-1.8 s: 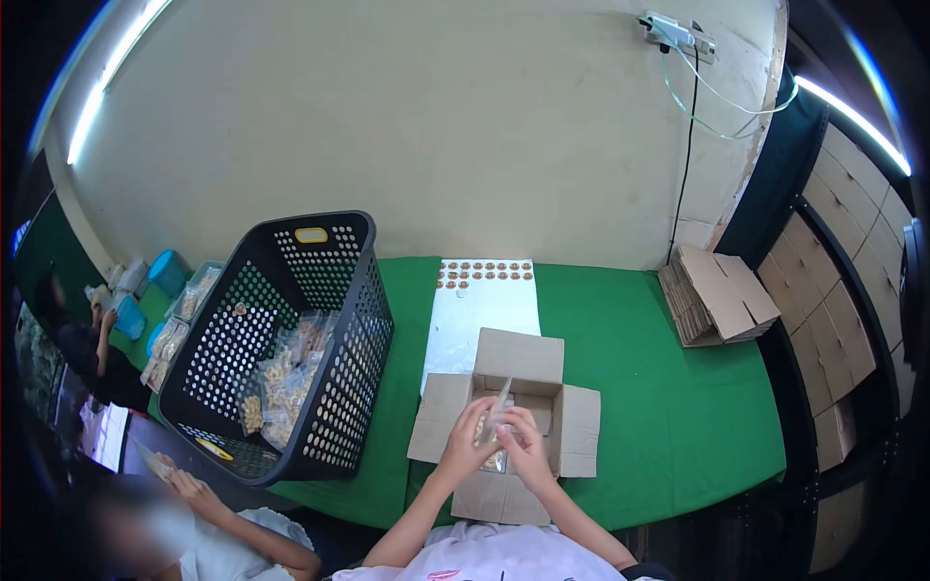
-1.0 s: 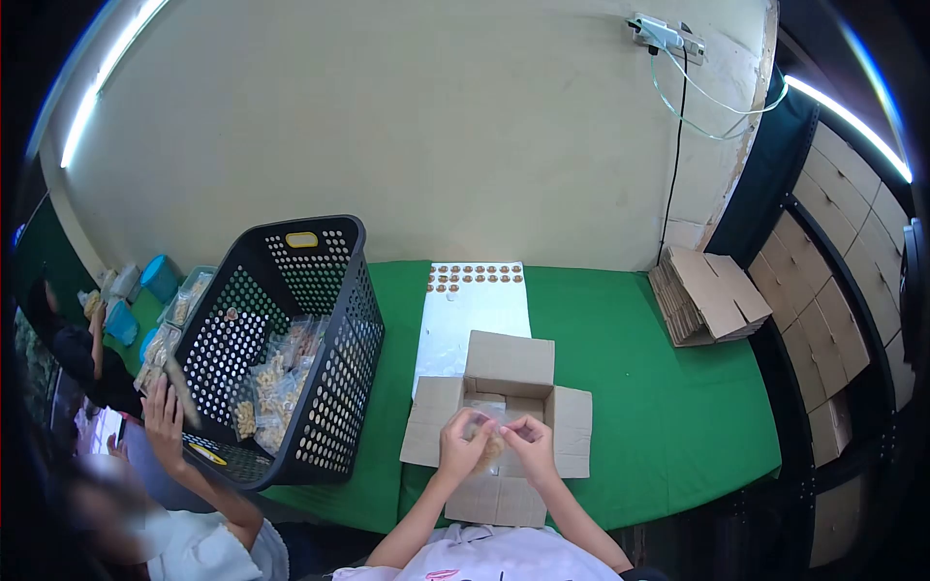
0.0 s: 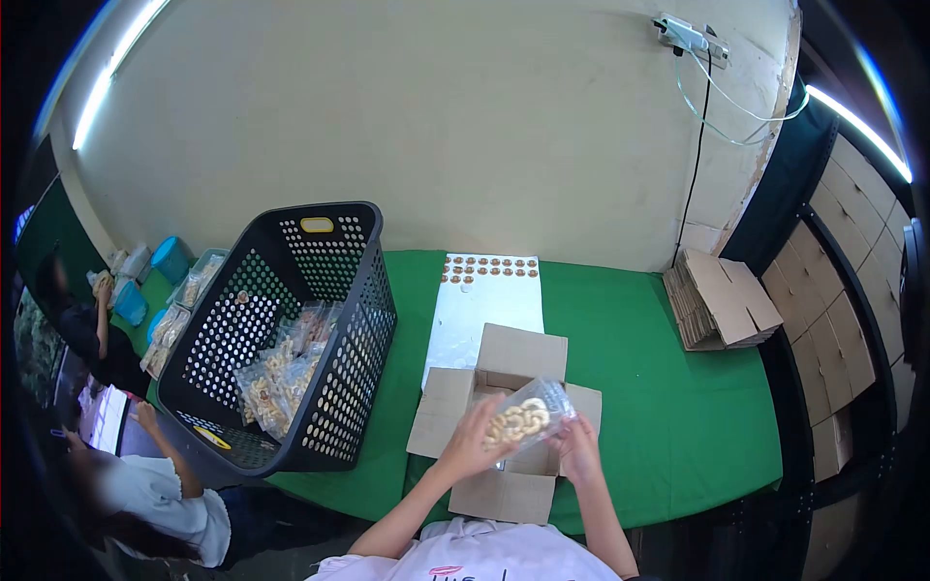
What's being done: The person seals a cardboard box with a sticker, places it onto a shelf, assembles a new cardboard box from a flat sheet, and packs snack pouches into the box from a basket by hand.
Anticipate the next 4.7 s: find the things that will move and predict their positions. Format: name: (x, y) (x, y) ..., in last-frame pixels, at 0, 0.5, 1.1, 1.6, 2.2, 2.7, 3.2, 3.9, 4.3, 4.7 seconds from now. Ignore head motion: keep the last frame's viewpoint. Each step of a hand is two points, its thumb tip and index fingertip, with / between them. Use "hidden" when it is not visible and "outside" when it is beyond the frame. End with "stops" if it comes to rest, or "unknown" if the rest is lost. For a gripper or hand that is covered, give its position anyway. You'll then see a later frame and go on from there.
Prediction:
clear zip pouch of cashews: (523, 420) (525, 413) (528, 405) (529, 408) (502, 431) (499, 428) (492, 439) (478, 448) stops
left hand: (515, 441)/(500, 395) (480, 431)/(488, 407) (493, 436)/(497, 427) (498, 437)/(500, 438) (496, 446)/(491, 424) (499, 449)/(502, 425) (489, 458)/(488, 433) (182, 369)/(177, 357) (197, 381)/(188, 363) (193, 384)/(192, 367)
right hand: (567, 417)/(561, 412) (580, 417)/(569, 408) (544, 414)/(539, 405) (517, 428)/(512, 417) (502, 447)/(517, 435) (502, 454)/(508, 433) (511, 456)/(513, 449) (428, 386)/(425, 387) (204, 353)/(204, 346) (270, 411)/(280, 404)

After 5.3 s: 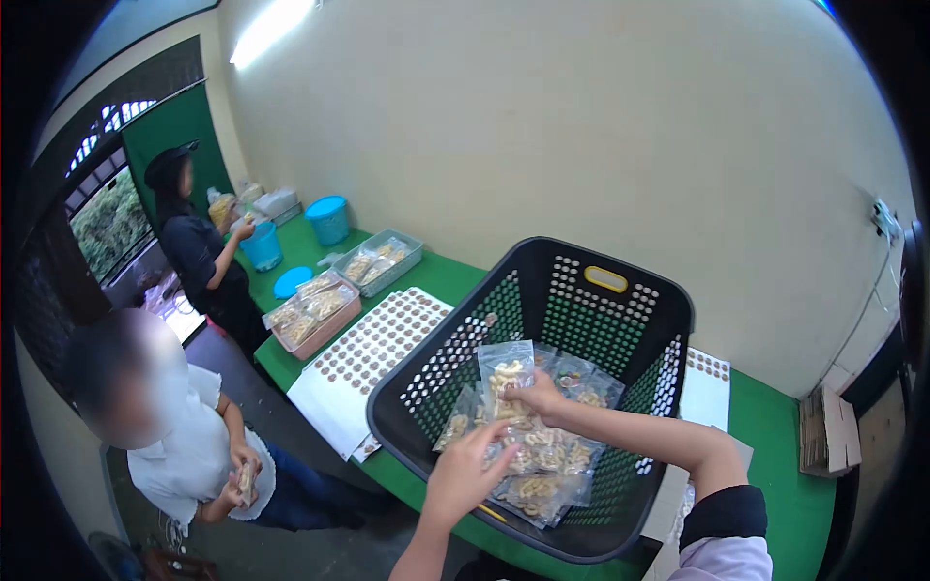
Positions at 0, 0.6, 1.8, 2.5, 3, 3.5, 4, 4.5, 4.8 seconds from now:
clear zip pouch of cashews: (507, 383) (732, 467) (743, 506) stops
left hand: (515, 449)/(504, 426) (627, 484)/(624, 466) (739, 510)/(734, 509) (753, 515)/(746, 510) (746, 504)/(738, 508) (746, 500)/(740, 503) (751, 499)/(740, 504) stops
right hand: (500, 391)/(508, 384) (740, 469)/(730, 462) (756, 513)/(753, 501) (758, 505)/(751, 502) (754, 502)/(749, 497) (759, 497)/(751, 493) (748, 505)/(740, 503) (751, 513)/(750, 499) (748, 513)/(747, 500)

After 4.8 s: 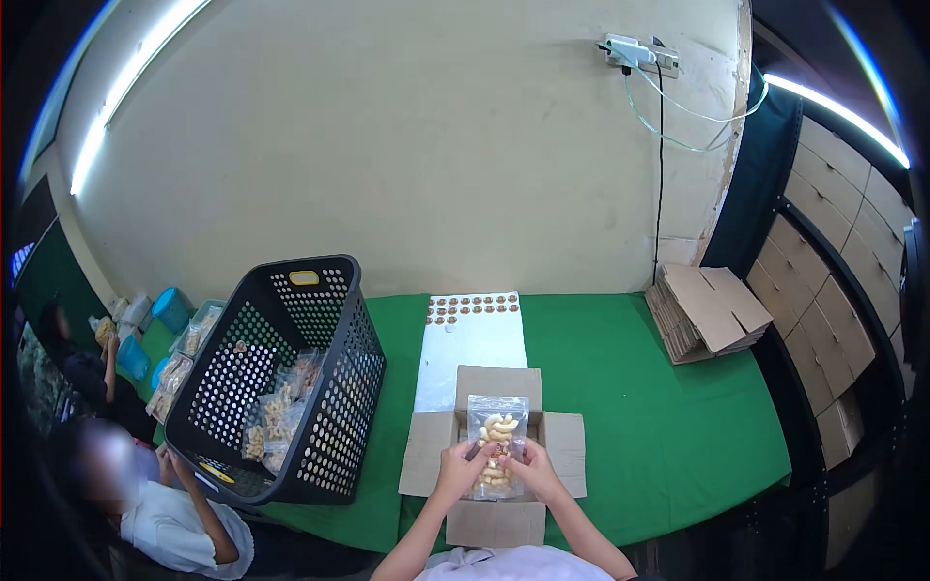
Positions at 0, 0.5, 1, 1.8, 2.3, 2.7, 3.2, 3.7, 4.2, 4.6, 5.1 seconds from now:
clear zip pouch of cashews: (497, 447) (502, 444) (498, 445) (492, 455) (481, 457) (487, 461) (492, 461) (481, 457) (487, 454) (483, 441) (481, 462)
left hand: (495, 446)/(488, 451) (497, 454)/(494, 446) (490, 449)/(490, 447) (485, 450)/(484, 447) (474, 424)/(478, 423) (488, 438)/(489, 435) (488, 431)/(487, 432) (471, 420)/(473, 428) (470, 430)/(465, 420) (486, 444)/(481, 433) (480, 448)/(478, 447)
right hand: (500, 458)/(500, 442) (500, 446)/(501, 437) (500, 444)/(496, 435) (492, 454)/(488, 448) (483, 469)/(481, 453) (497, 440)/(499, 435) (502, 435)/(502, 434) (505, 443)/(497, 436) (516, 442)/(508, 434) (489, 450)/(495, 430) (485, 460)/(492, 457)

